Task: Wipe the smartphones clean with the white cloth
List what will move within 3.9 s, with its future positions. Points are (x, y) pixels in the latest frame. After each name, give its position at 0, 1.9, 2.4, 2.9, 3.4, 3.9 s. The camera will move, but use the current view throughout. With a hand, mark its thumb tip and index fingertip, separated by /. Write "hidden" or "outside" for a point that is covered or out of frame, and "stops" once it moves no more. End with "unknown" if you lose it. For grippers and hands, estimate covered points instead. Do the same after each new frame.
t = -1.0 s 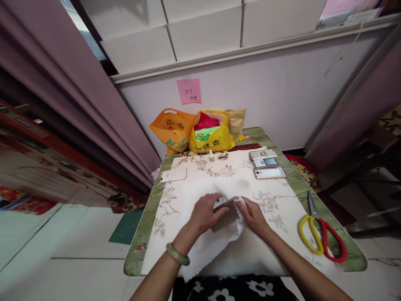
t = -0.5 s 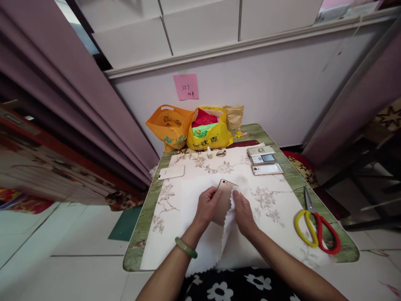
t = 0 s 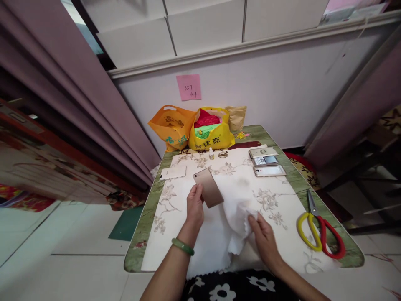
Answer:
gold smartphone: (209, 188) hidden hidden (207, 212) stops
white cloth with zigzag edge: (231, 224) (206, 228) (204, 233) (219, 225) (225, 228) (230, 220)
left hand: (203, 185)/(204, 187) (199, 206)/(208, 200) (196, 215)/(203, 207) (195, 205)/(209, 199) (198, 203)/(209, 198) (199, 204)/(209, 199)
right hand: (250, 218)/(247, 218) (194, 207)/(198, 191) (195, 226)/(194, 207) (214, 182)/(218, 171) (221, 202)/(223, 192) (261, 200)/(271, 203)

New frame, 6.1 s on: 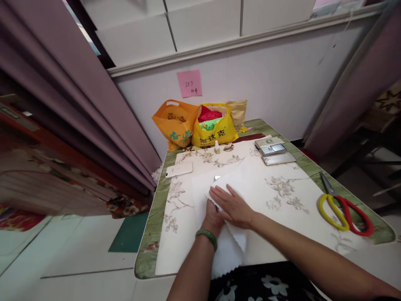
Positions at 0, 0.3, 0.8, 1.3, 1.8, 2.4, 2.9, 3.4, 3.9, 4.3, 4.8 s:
gold smartphone: (219, 194) (221, 196) (221, 201) (229, 189) (234, 184) (232, 175) (227, 175) (232, 178) (221, 168) (220, 169) (226, 176)
white cloth with zigzag edge: (226, 216) (223, 217) (224, 212) (229, 210) (233, 204) (235, 201) (237, 204) (237, 206) (237, 202) (238, 199) (234, 206)
left hand: (216, 190)/(223, 187) (219, 187)/(228, 185) (220, 187)/(229, 186) (233, 187)/(232, 196) (239, 184)/(235, 195) (229, 170)/(231, 179) (224, 168)/(225, 178) (232, 172)/(231, 181) (214, 166)/(218, 175) (212, 167)/(216, 170) (227, 178)/(225, 182)
right hand: (217, 215)/(210, 194) (220, 199)/(221, 178) (220, 187)/(215, 176) (234, 175)/(231, 175) (238, 173)/(236, 176) (240, 172)/(238, 180) (237, 175)/(238, 184) (240, 173)/(238, 181) (237, 176)/(238, 184) (245, 171)/(235, 177) (246, 169)/(234, 174)

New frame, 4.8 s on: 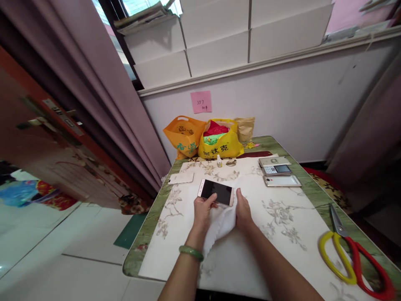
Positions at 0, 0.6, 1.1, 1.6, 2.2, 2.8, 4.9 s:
gold smartphone: (216, 192) (213, 201) (213, 202) (216, 192) (225, 204) (204, 199) (229, 204)
left hand: (217, 195)/(216, 198) (214, 203)/(210, 208) (217, 207)/(214, 200) (220, 198)/(217, 197) (226, 194)/(222, 203) (198, 189)/(200, 192) (225, 193)/(224, 202)
right hand: (238, 189)/(228, 191) (230, 193)/(232, 183) (228, 194)/(228, 200) (231, 192)/(228, 197) (235, 190)/(231, 191) (238, 193)/(234, 197) (244, 192)/(233, 193)

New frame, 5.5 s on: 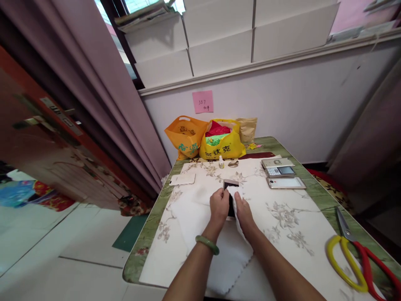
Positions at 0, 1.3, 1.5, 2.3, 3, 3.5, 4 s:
gold smartphone: (231, 200) (233, 213) (227, 217) (235, 197) (229, 208) (231, 215) (220, 188)
left hand: (227, 190)/(226, 199) (232, 198)/(228, 209) (235, 205)/(227, 213) (232, 186)/(232, 196) (227, 206)/(230, 211) (234, 205)/(231, 214) (217, 184)/(218, 191)
right hand: (236, 192)/(230, 194) (253, 191)/(241, 195) (241, 192)/(237, 196) (241, 190)/(235, 192) (245, 189)/(240, 189) (237, 192)/(232, 193) (230, 199)/(226, 195)

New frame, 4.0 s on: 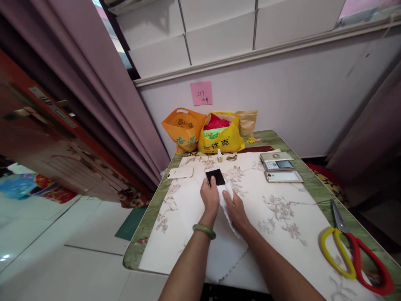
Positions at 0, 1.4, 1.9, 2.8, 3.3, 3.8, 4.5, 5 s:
gold smartphone: (216, 181) (223, 202) (221, 203) (219, 205) (219, 203) (222, 205) stops
left hand: (213, 178)/(215, 184) (218, 191)/(221, 199) (209, 188)/(218, 196) (213, 196)/(221, 197) (208, 193)/(220, 196) (208, 193)/(220, 197) stops

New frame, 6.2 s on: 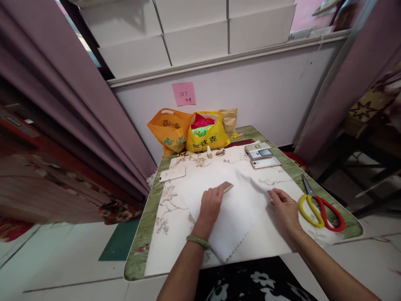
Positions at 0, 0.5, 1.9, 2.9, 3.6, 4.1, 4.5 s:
gold smartphone: (220, 191) (216, 205) (219, 199) (219, 199) (217, 203) (216, 207) (218, 203)
white cloth with zigzag edge: (227, 209) (219, 217) (221, 216) (218, 214) (215, 212) (218, 214) (220, 215)
left hand: (217, 195)/(222, 190) (217, 181)/(217, 180) (218, 210)/(203, 189) (224, 216)/(206, 189) (224, 217)/(207, 190) (224, 217)/(208, 191) (224, 215)/(209, 194)
right hand: (270, 191)/(270, 191) (224, 199)/(221, 197) (237, 190)/(236, 189) (226, 182)/(226, 180) (214, 204)/(217, 203) (216, 197)/(219, 197) (221, 188)/(224, 190)

